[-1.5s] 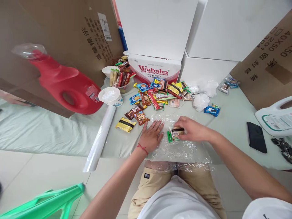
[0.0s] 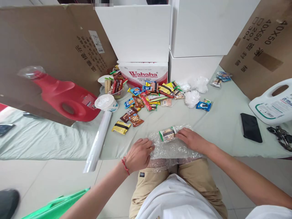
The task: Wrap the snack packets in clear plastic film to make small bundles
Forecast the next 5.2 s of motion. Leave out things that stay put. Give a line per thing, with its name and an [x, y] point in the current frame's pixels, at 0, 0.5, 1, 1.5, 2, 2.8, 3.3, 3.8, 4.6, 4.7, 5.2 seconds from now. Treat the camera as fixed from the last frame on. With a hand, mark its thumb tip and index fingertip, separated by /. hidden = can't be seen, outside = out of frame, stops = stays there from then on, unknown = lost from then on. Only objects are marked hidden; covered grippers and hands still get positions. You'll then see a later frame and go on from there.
green-edged snack packet: [167, 134] [167, 132] [169, 131] [165, 132] [166, 132] [165, 133] [165, 134] [167, 132] [168, 131] [168, 131] [163, 130]
clear plastic film sheet: [170, 147] [173, 146] [174, 140] [168, 133] [170, 129] [169, 130] [167, 131] [172, 126] [169, 127] [169, 126] [165, 129]
left hand: [149, 154]/[154, 151] [165, 143]/[173, 139] [162, 142]/[171, 143] [160, 137]/[156, 133] [152, 130]/[152, 134] [154, 138]/[150, 135] [152, 140]/[148, 143] [162, 126]/[161, 128] [167, 132]/[159, 120] [168, 133]/[160, 124] [165, 133]/[162, 131]
right hand: [183, 137]/[174, 137] [182, 160]/[178, 151] [175, 130]/[172, 132] [171, 126]/[171, 130] [184, 105]/[182, 107] [167, 134]/[163, 128] [166, 138]/[161, 130] [166, 138]/[161, 125] [175, 118]/[177, 116] [172, 118]/[176, 117] [168, 138]/[160, 136]

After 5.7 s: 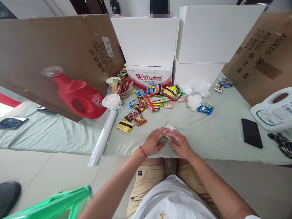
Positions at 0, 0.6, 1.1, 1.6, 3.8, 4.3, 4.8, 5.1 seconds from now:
green-edged snack packet: [167, 134] [168, 143] [172, 147] [173, 148] [233, 88] stops
clear plastic film sheet: [168, 131] [169, 140] [172, 145] [173, 147] [233, 88] stops
clear plastic film sheet: hidden hidden hidden hidden [198, 87] [184, 130] [178, 137] [170, 147]
small crumpled plastic film wad: hidden hidden hidden hidden [192, 85] [182, 127] [181, 131] [182, 135]
left hand: [163, 143]/[170, 130] [166, 133]/[168, 138] [174, 145]/[172, 142] [174, 142]/[173, 143] unknown
right hand: [170, 140]/[164, 134] [172, 134]/[167, 134] [175, 136]/[174, 140] [175, 143]/[172, 144] [199, 82]/[199, 84] [193, 132]/[191, 135] [186, 140]/[185, 137] [195, 139]/[193, 143]

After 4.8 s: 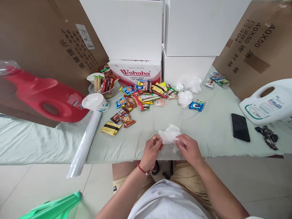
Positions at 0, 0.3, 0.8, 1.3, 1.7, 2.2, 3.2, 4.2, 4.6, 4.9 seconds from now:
clear plastic film sheet: [168, 138] [159, 150] [152, 165] [161, 157] [168, 146] [166, 144] [168, 140] [165, 149] [167, 155] [163, 149]
small crumpled plastic film wad: [172, 131] [172, 135] [172, 136] [182, 87] stops
left hand: [163, 139]/[161, 143] [149, 148]/[145, 152] [146, 149]/[140, 149] [151, 143]/[143, 142] [155, 141]/[150, 142] [154, 139]/[154, 148] [144, 135]/[150, 136] [143, 142]/[150, 138] [149, 146]/[157, 150] [145, 135]/[144, 134]
right hand: [176, 141]/[176, 138] [185, 139]/[184, 143] [176, 132]/[177, 134] [179, 123]/[177, 125] [171, 145]/[171, 148] [180, 140]/[178, 142] [199, 141]/[199, 142] [177, 142]/[177, 145] [163, 140]/[162, 140] [167, 139]/[168, 141]

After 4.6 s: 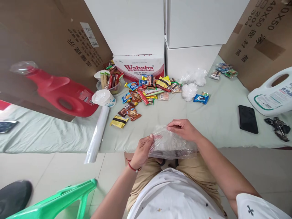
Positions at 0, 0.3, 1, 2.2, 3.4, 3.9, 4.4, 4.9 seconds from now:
clear plastic film sheet: [171, 144] [167, 139] [171, 136] [169, 127] [174, 128] [170, 132] [174, 129] [174, 130]
pale pink snack packet: [164, 96] [164, 96] [164, 96] [164, 96] [164, 96] [164, 98] [165, 127] [170, 130]
left hand: [154, 135]/[161, 140] [150, 126]/[149, 126] [165, 128]/[164, 130] [170, 131]/[169, 124] [162, 142]/[157, 123] [162, 142]/[157, 123] [161, 141]/[156, 122] [146, 134]/[155, 126]
right hand: [167, 130]/[167, 131] [171, 129]/[172, 131] [179, 125]/[177, 127] [183, 110]/[183, 105] [177, 98]/[173, 97] [165, 99]/[169, 93] [167, 130]/[171, 121] [168, 154]/[163, 152]

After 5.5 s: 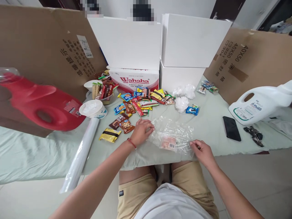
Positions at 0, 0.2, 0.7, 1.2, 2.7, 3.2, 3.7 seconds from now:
clear plastic film sheet: [171, 136] [170, 136] [172, 136] [168, 144] [171, 140] [165, 139] [167, 141]
left hand: [153, 129]/[153, 129] [149, 118]/[151, 117] [168, 142]/[174, 140] [142, 131]/[141, 128] [169, 153]/[176, 149] [150, 141]/[152, 139] [163, 134]/[161, 134]
right hand: [190, 143]/[190, 148] [196, 138]/[193, 134] [169, 124]/[169, 124] [170, 151]/[160, 147] [173, 133]/[176, 136] [162, 143]/[158, 132] [171, 147]/[167, 134]

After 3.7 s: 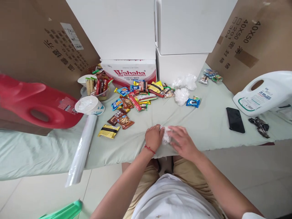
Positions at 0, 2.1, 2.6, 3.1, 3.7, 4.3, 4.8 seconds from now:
green-edged snack packet: [217, 79] [211, 76] hidden hidden hidden hidden hidden
clear plastic film sheet: [217, 79] [211, 76] hidden hidden hidden hidden hidden
crumpled plastic film ball: [182, 96] [182, 96] [182, 96] [178, 95] [169, 112] [176, 95] [176, 95]
small crumpled plastic film piece: hidden hidden hidden hidden [175, 116] [197, 113] [188, 127]
right hand: [170, 141]/[166, 128] [216, 78]/[214, 77] unknown

